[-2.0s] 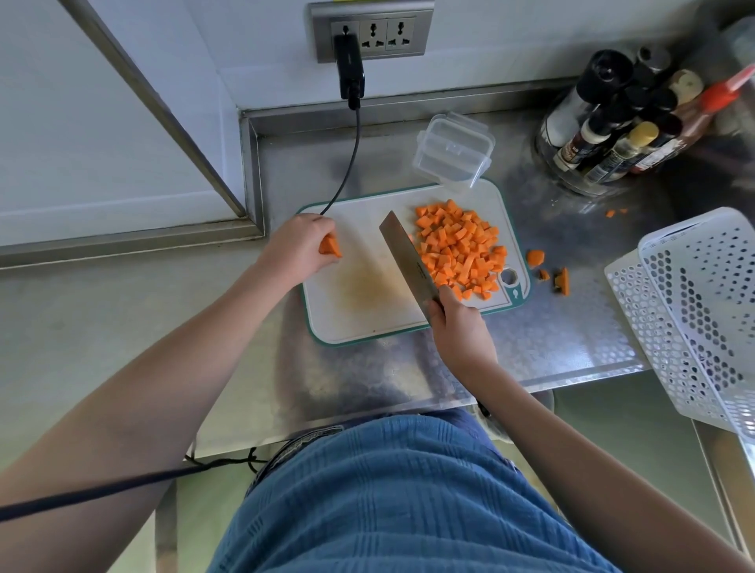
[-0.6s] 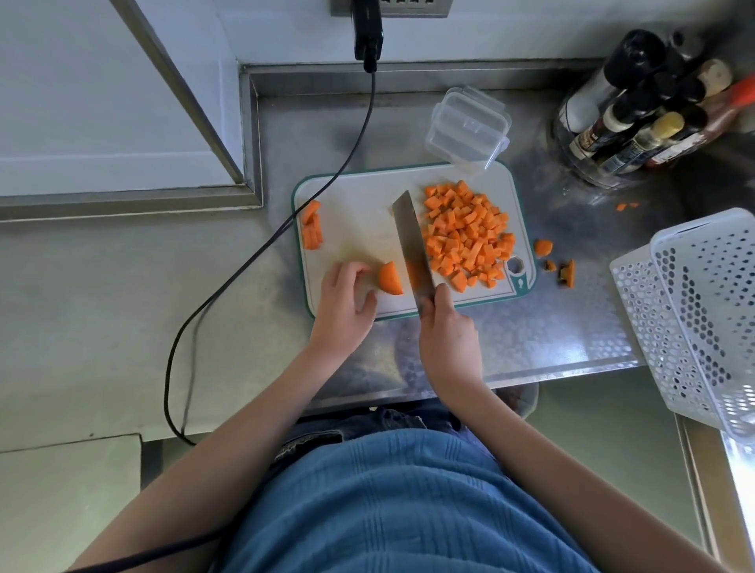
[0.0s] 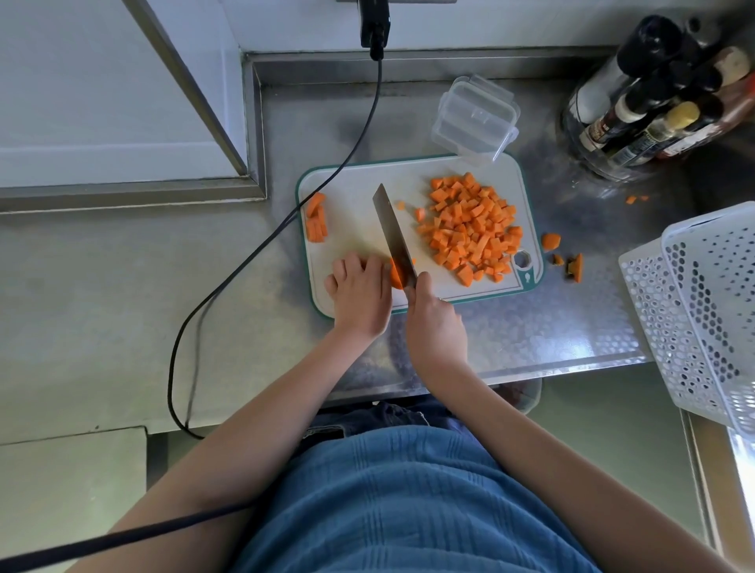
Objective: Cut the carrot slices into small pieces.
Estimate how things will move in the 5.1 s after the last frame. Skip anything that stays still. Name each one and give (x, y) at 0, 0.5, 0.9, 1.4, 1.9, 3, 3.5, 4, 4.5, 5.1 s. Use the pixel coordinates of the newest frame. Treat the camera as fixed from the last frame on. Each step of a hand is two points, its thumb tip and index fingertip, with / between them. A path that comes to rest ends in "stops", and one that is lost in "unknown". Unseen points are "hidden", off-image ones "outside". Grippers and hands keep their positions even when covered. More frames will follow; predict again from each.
kitchen knife with black handle: (395, 240) (391, 245) (444, 231) (458, 250) (420, 259) (423, 244) (411, 239) (406, 243) (404, 238) (388, 237)
left hand: (380, 266)/(377, 280) (383, 266)/(376, 276) (379, 263)/(371, 270) (390, 284)/(394, 265) (395, 293)/(388, 271) (398, 301)/(387, 275) (398, 286)/(392, 276) (395, 289)/(393, 275) (393, 289)/(387, 264) (392, 290)/(385, 276)
right hand: (419, 294)/(417, 299) (420, 304)/(412, 295) (451, 275)/(456, 291) (466, 293)/(468, 308) (434, 300)/(438, 310) (431, 288)/(438, 301) (428, 292)/(427, 296) (429, 292)/(430, 288) (419, 281)/(426, 283) (413, 292)/(413, 285)

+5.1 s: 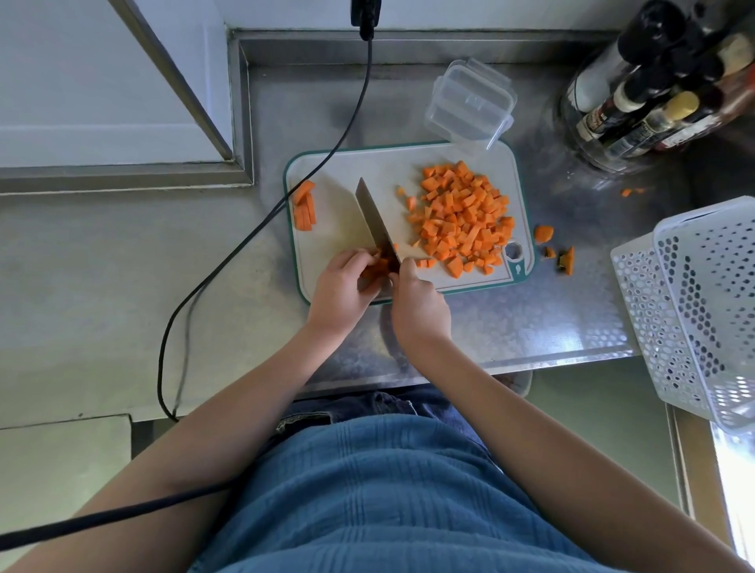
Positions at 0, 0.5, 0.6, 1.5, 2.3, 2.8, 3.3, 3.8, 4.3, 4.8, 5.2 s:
kitchen knife with black handle: (377, 227) (411, 211) (395, 213) (367, 224) (381, 217) (368, 222) (369, 231) (421, 217) (434, 245) (472, 244) (473, 248)
left hand: (381, 281)/(374, 266) (382, 281)/(372, 255) (375, 281)/(366, 252) (372, 276)/(368, 266) (368, 271)/(364, 266) (365, 272)/(359, 270) (347, 263)/(342, 258) (338, 270)/(329, 267) (415, 265)/(428, 249) (470, 241)/(463, 242) (464, 228)/(451, 238)
right hand: (402, 283)/(402, 276) (422, 255)/(431, 263) (408, 260)/(417, 269) (398, 278)/(397, 264) (391, 264)/(400, 275) (394, 273)/(395, 272) (388, 275)/(395, 286) (445, 246)/(453, 249) (507, 274)/(493, 235) (528, 269)/(517, 230) (535, 271)/(523, 236)

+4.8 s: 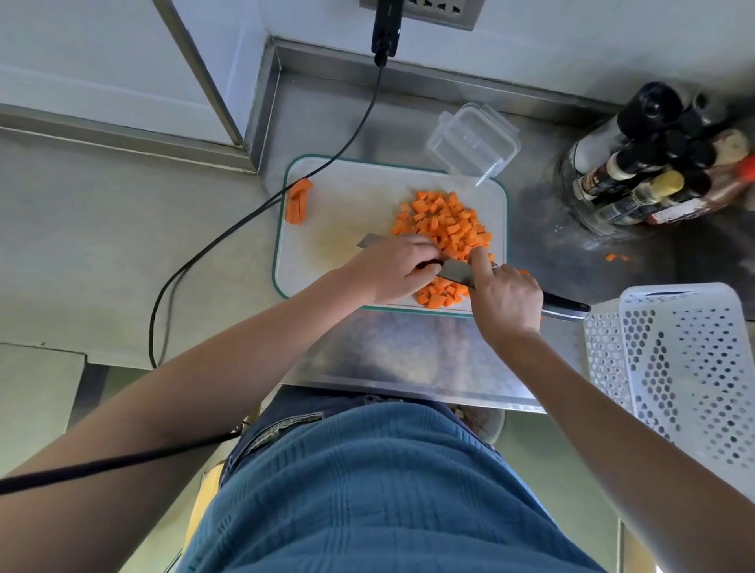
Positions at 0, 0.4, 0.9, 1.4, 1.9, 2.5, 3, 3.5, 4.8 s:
kitchen knife with black handle: (444, 269) (445, 274) (440, 276) (423, 271) (400, 267) (375, 262) (359, 240) (340, 218) (323, 221)
stack of carrot slices: (296, 207) (296, 207) (296, 207) (296, 207) (296, 205) (335, 255) (340, 255) (336, 246) (326, 253)
left hand: (437, 265)/(435, 265) (434, 251)/(426, 260) (431, 248)/(413, 265) (390, 222)/(391, 228) (310, 222)/(285, 210) (336, 265)/(334, 248) (350, 265)/(342, 256) (343, 250)/(329, 258) (313, 247)/(312, 262)
right hand: (493, 306)/(485, 265) (501, 310)/(492, 272) (496, 311)/(489, 276) (492, 320)/(485, 280) (452, 305)/(459, 290) (414, 302)/(424, 293) (368, 288)/(370, 287) (359, 266)/(359, 260) (344, 274)/(348, 272)

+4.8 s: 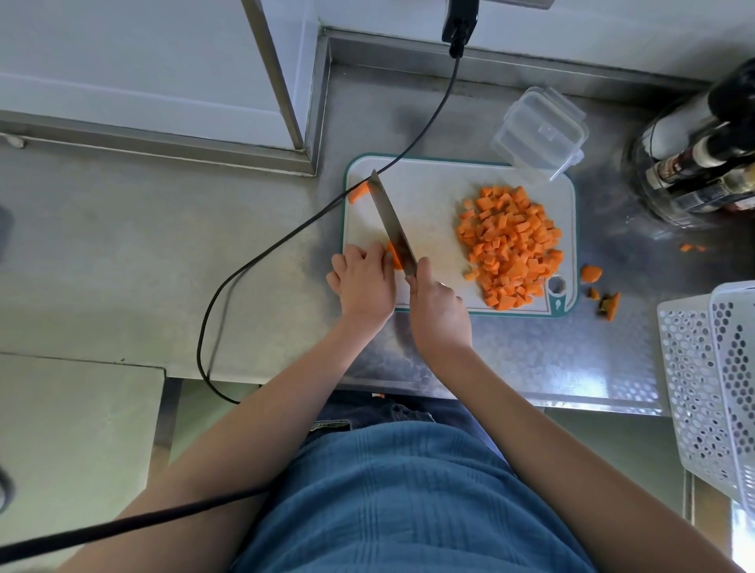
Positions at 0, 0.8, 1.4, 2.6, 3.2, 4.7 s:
kitchen knife with black handle: (393, 226) (409, 223) (527, 202) (470, 243) (482, 245) (447, 237)
stack of carrot slices: (394, 258) (400, 257) (402, 254) hidden (418, 268) (424, 276)
half-round carrot slice: hidden (483, 122) (488, 121) (394, 220) stops
left hand: (379, 252)/(376, 266) (385, 252)/(379, 265) (461, 135)/(480, 117) (395, 282)/(404, 269) (410, 291)/(416, 243) (432, 287)/(421, 271)
right hand: (416, 280)/(419, 278) (429, 275)/(436, 276) (520, 259)/(522, 273) (475, 289)/(479, 303) (487, 289)/(490, 296) (458, 282)/(459, 284)

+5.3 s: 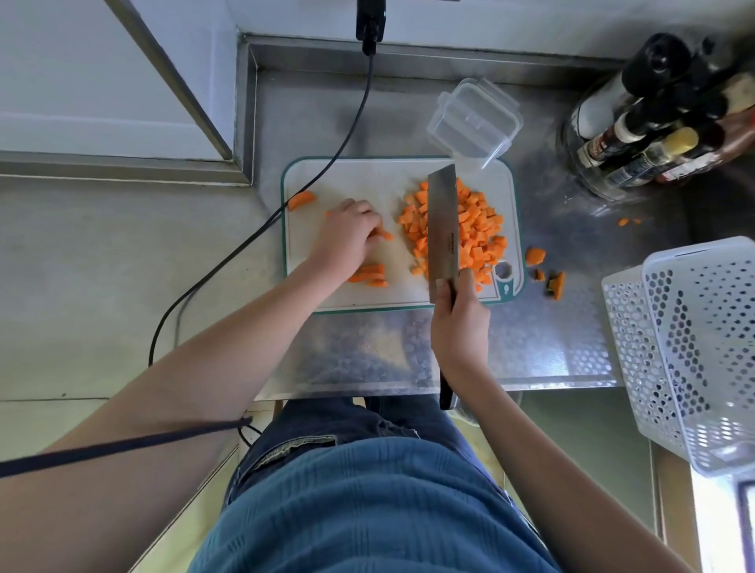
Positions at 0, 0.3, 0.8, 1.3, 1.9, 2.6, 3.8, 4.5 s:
kitchen knife with black handle: (444, 232) (400, 244) (381, 241) (390, 235) (390, 226) (395, 224) (384, 230) (401, 221)
stack of carrot slices: (369, 275) (371, 274) (366, 270) (371, 270) (380, 264) (379, 265) hidden hidden
thin carrot strip: (383, 234) (367, 257) hidden hidden hidden hidden hidden hidden
left hand: (378, 238)/(374, 237) (354, 268)/(358, 252) (367, 280)/(363, 254) (378, 293)/(365, 257) (384, 277)/(379, 256) (370, 285)/(358, 252) (361, 257)/(357, 250) (344, 239)/(348, 221)
right hand: (443, 280)/(446, 292) (414, 298)/(412, 294) (400, 296)/(396, 293) (398, 286)/(401, 287) (399, 276)/(405, 275) (402, 276)/(409, 274) (399, 278)/(404, 281) (413, 265)/(418, 269)

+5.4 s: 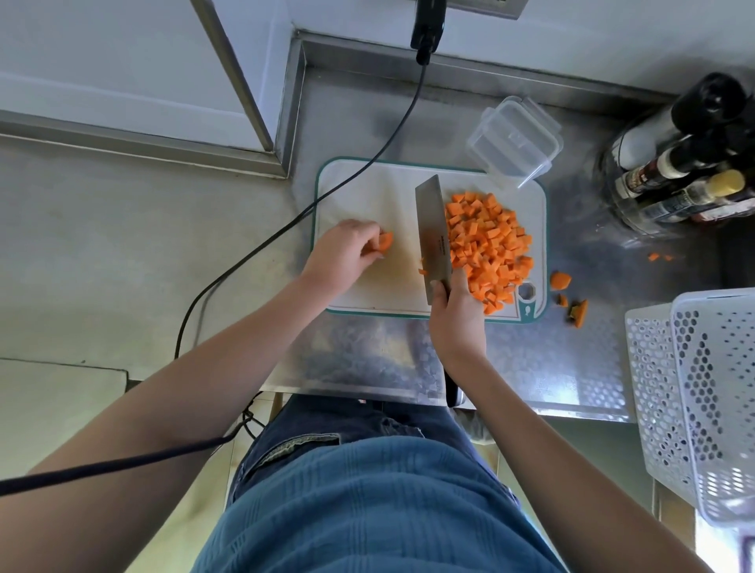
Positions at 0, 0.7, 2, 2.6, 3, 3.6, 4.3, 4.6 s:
kitchen knife with black handle: (433, 236) (487, 218) (409, 249) (390, 265) (396, 264) (405, 244) (381, 247) (378, 249)
half-round carrot slice: (383, 241) (380, 241) (380, 241) (382, 271) stops
half-round carrot slice: (379, 245) (380, 244) (380, 244) (375, 279) (384, 275) stops
left hand: (378, 257)/(367, 251) (411, 288)/(434, 259) (366, 301)/(358, 278) (369, 297)/(359, 268) (383, 285)/(376, 269) (361, 276)/(361, 268) (371, 266)/(368, 279) (370, 267)/(367, 278)
right hand: (439, 281)/(441, 285) (479, 265)/(481, 277) (420, 294)/(424, 283) (401, 314)/(402, 318) (413, 316)/(415, 314) (420, 298)/(422, 298) (411, 308)/(406, 299) (414, 316)/(404, 302)

